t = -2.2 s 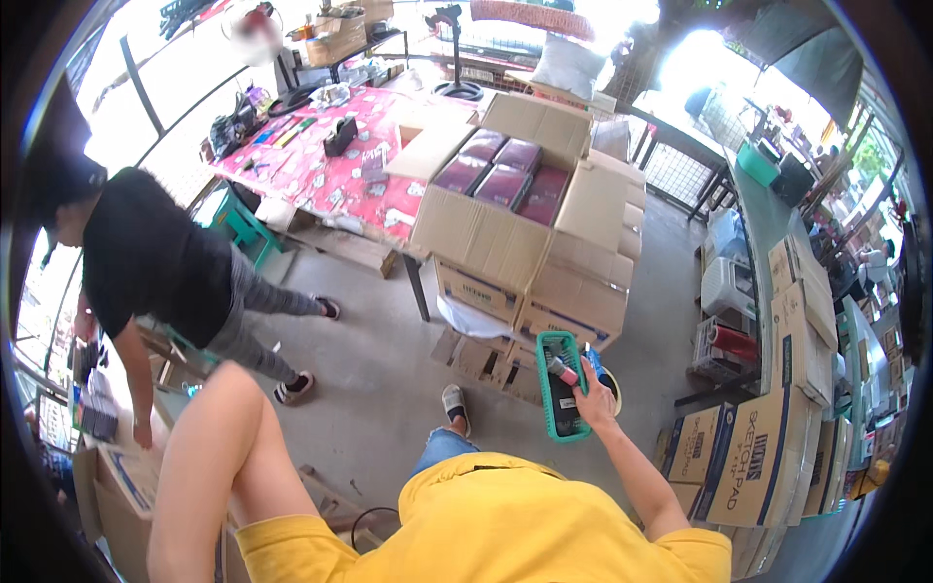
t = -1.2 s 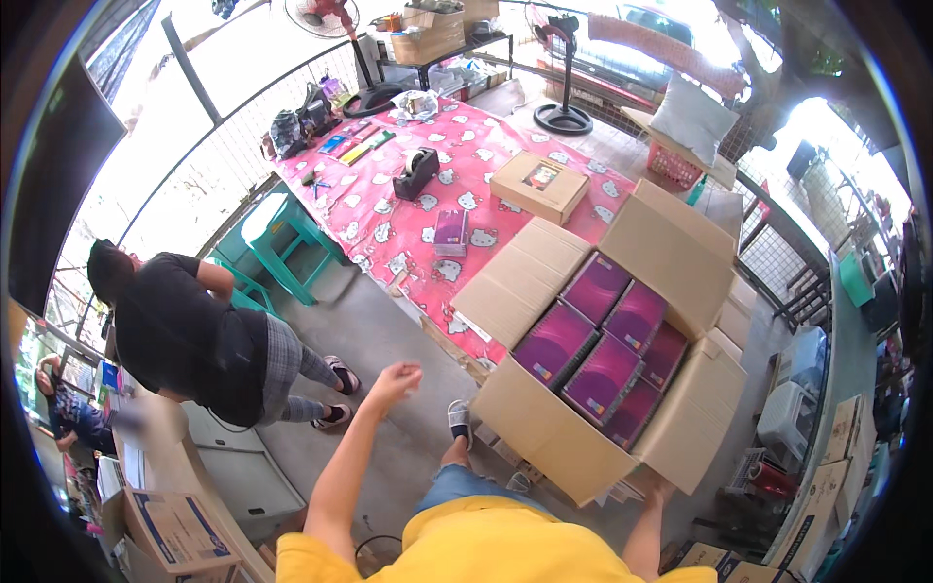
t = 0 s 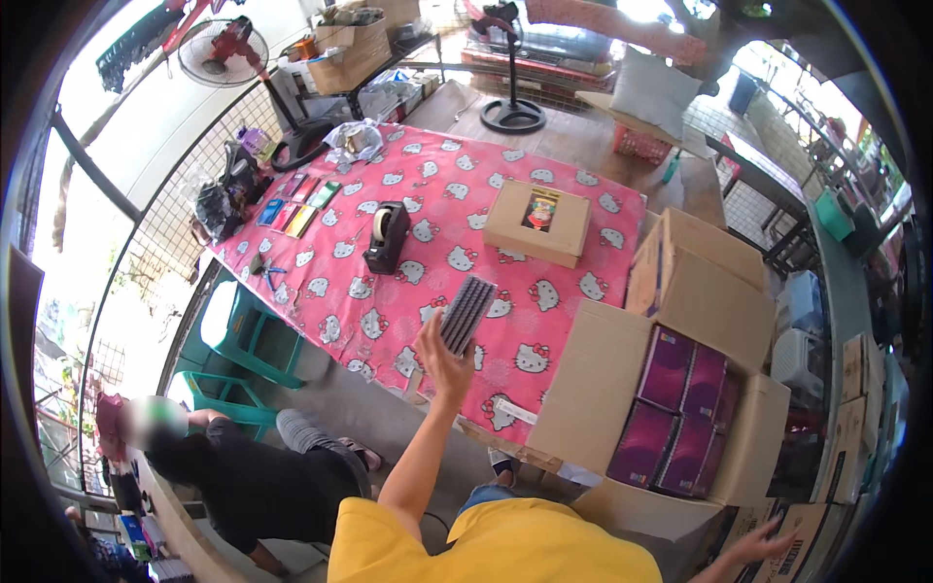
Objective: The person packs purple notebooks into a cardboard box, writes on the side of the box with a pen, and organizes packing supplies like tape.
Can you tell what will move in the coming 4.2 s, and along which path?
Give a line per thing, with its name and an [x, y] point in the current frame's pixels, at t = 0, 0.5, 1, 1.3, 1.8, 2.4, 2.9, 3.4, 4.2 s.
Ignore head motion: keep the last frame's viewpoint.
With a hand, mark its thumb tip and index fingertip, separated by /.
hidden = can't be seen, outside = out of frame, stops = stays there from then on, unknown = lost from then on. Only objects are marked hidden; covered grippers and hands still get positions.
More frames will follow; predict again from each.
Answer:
stack of purple spiral notebooks: [466, 315] [721, 462] [733, 386] [730, 385] [736, 402] stops
large open cardboard box of notebooks: [674, 420] [674, 420] [674, 420] [674, 420] [674, 420] [683, 416] [703, 418] [722, 427] [670, 415]
left hand: [468, 343]/[437, 313] [658, 522]/[655, 461] [687, 495]/[704, 470] [682, 490]/[702, 468] [703, 505]/[740, 457] [706, 487]/[726, 466] [714, 490]/[737, 461] [722, 509]/[733, 475] [653, 293]/[664, 298]
right hand: [781, 515]/[797, 516] [724, 474]/[768, 427] [719, 422]/[737, 384] [713, 414]/[721, 380] [809, 477]/[816, 470] [704, 441]/[706, 433] [696, 424]/[694, 420] [707, 416]/[706, 417] [808, 530]/[805, 522]

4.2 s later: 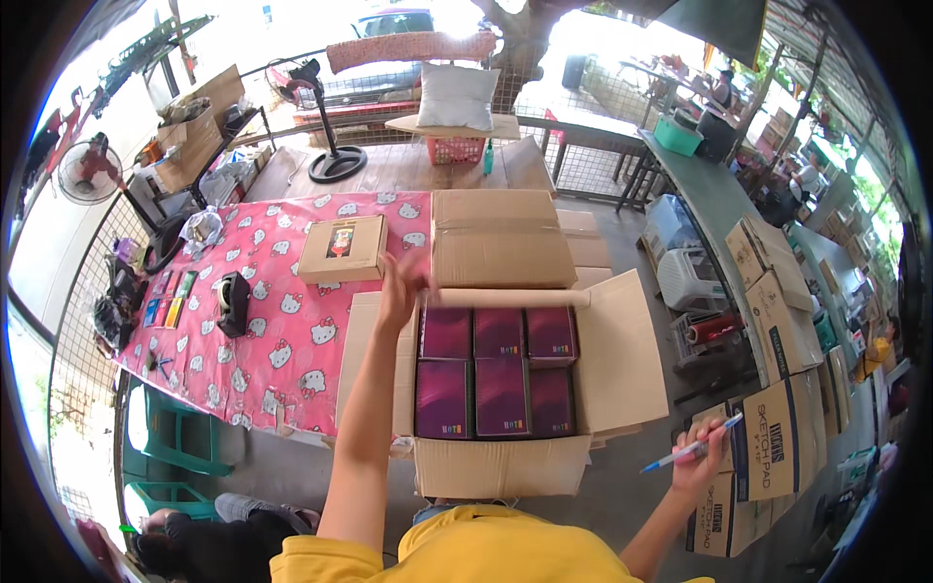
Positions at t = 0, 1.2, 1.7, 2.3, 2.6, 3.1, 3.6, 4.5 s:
large open cardboard box of notebooks: [496, 372] [514, 388] [514, 388] [496, 375] [494, 376] [488, 371] [487, 370] [457, 374]
blue and white pen: [692, 445] [477, 440] [393, 365] [408, 378] [409, 382] [403, 384] [413, 382] [399, 379]
small pink stamp: hidden [503, 393] [595, 373] [567, 329] [570, 318] [552, 311] [479, 283] [454, 338]
left hand: [407, 265]/[437, 267] [494, 388]/[506, 393] [436, 343]/[423, 348] [450, 370]/[450, 340] [452, 369]/[451, 339] [452, 368]/[448, 339] [456, 367]/[452, 336] [373, 317]/[427, 315]
right hand: [721, 431]/[713, 425] [523, 410]/[523, 391] [641, 376]/[619, 369] [591, 324]/[576, 321] [590, 311]/[573, 310] [547, 312]/[545, 303] [463, 280]/[464, 271] [435, 344]/[435, 328]

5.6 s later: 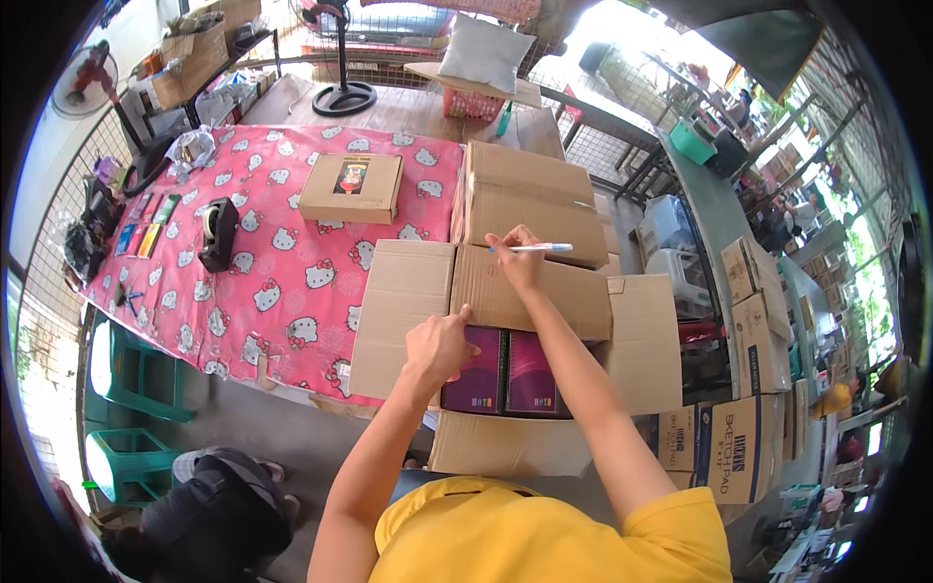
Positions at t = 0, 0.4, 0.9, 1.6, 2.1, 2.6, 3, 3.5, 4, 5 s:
right hand: [496, 235]/[508, 246] [496, 235]/[510, 251] [500, 235]/[512, 251] [503, 226]/[520, 241] [500, 229]/[515, 243] [501, 233]/[514, 247] [505, 233]/[517, 248] [506, 237]/[517, 249] [512, 245]/[524, 261] [516, 247]/[527, 262]

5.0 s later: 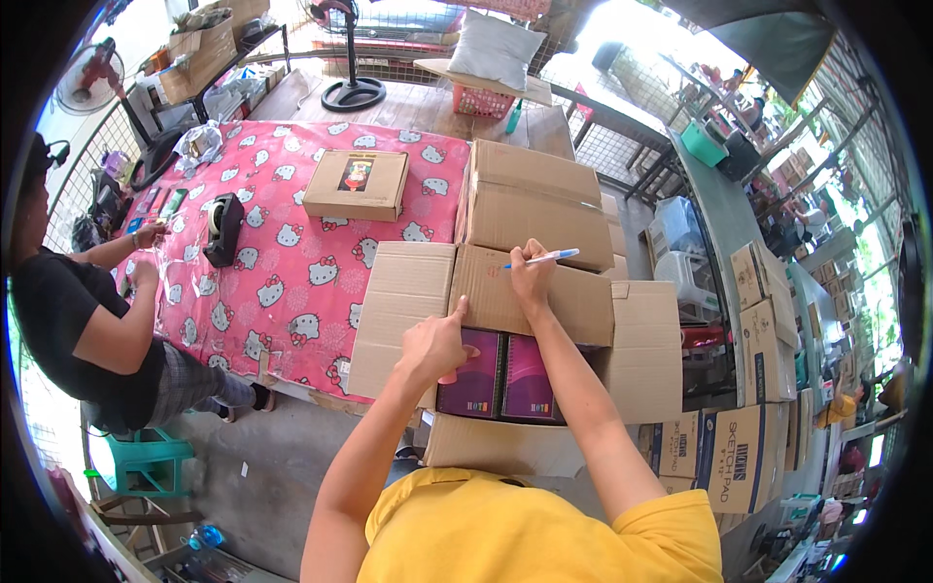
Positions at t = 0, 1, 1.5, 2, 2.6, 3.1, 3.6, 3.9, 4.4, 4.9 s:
blue and white pen: [544, 258] [546, 257] [549, 257] [696, 386] [601, 382] [546, 361] [511, 336] [552, 329] [530, 357] [570, 321]
small pink stamp: [446, 377] [446, 377] [448, 375] [482, 340] [520, 299] [462, 421] [447, 375] [441, 371] [435, 380] [498, 420]
left hand: [474, 353]/[458, 299] [474, 353]/[457, 299] [476, 354]/[460, 303] [512, 297]/[496, 235] [540, 272]/[532, 238] [489, 392]/[487, 352] [472, 372]/[491, 310] [465, 370]/[488, 308] [458, 382]/[482, 315] [515, 395]/[513, 353]
right hand: [518, 248]/[529, 263] [521, 250]/[531, 262] [530, 248]/[540, 262] [662, 361]/[652, 350] [601, 399]/[612, 384] [529, 388]/[552, 388] [522, 336]/[520, 310] [551, 350]/[557, 342] [532, 370]/[540, 375] [577, 334]/[583, 311]

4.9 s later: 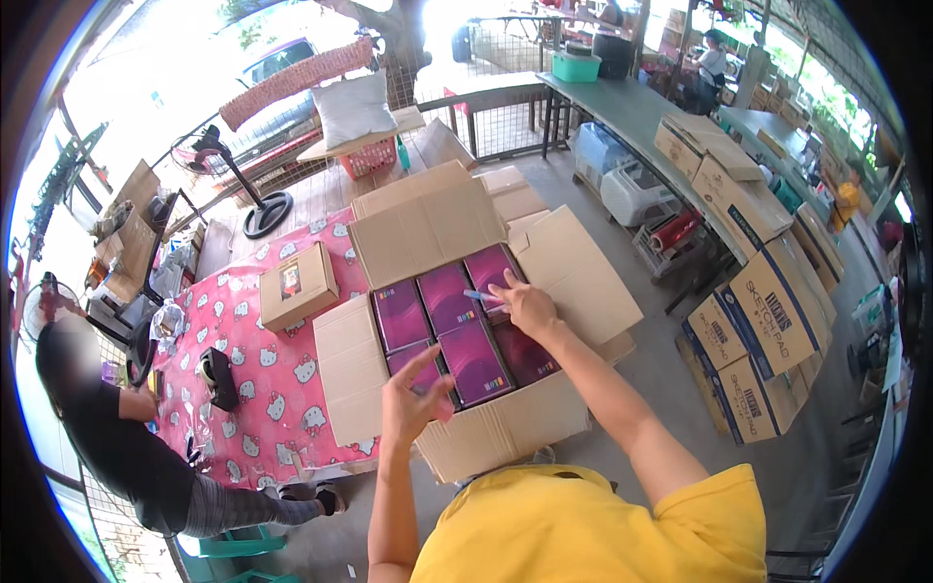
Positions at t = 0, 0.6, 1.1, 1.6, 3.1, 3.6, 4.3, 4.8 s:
blue and white pen: [487, 297] [654, 365] [589, 321] hidden hidden hidden hidden hidden
small pink stamp: [442, 410] [629, 355] [587, 347] [546, 329] hidden hidden hidden hidden
left hand: [446, 382]/[431, 351] [638, 418]/[619, 348] [550, 364]/[546, 353] [562, 361]/[553, 342] [780, 463]/[805, 423] [826, 480]/[857, 443] [739, 451]/[764, 404] [428, 400]/[407, 382]
right hand: [500, 304]/[493, 282] [641, 363]/[625, 340] [583, 335]/[577, 331] [560, 323]/[561, 310] unknown

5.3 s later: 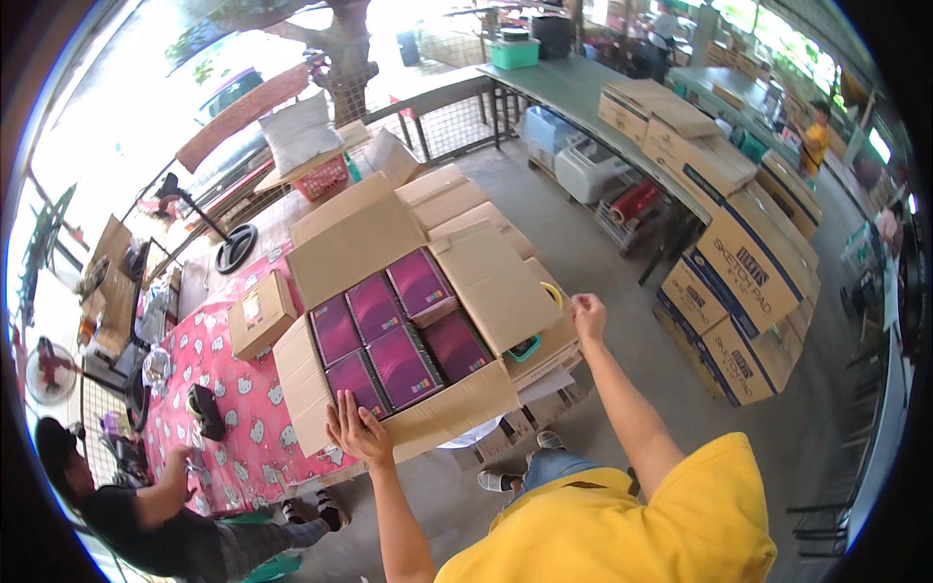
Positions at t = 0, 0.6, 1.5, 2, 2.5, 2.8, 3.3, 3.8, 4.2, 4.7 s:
blue and white pen: hidden hidden [466, 315] [470, 267] [477, 198] [482, 144] [309, 437] [348, 434] [336, 430] hidden
left hand: [358, 412]/[346, 396] [380, 456]/[346, 455] [534, 548]/[518, 556] [556, 555]/[541, 567] [589, 554]/[586, 562] [546, 558]/[548, 560] [337, 498]/[329, 496] [356, 452]/[318, 440] [368, 456]/[323, 436] [347, 543]/[349, 547]
right hand: [566, 300]/[566, 300] [507, 331]/[504, 320] [470, 316]/[464, 306] [479, 313]/[470, 298] [489, 188]/[483, 177] [475, 116]/[458, 107] [322, 457]/[313, 435] [350, 449]/[348, 438] [337, 437]/[334, 433] [344, 434]/[341, 426]

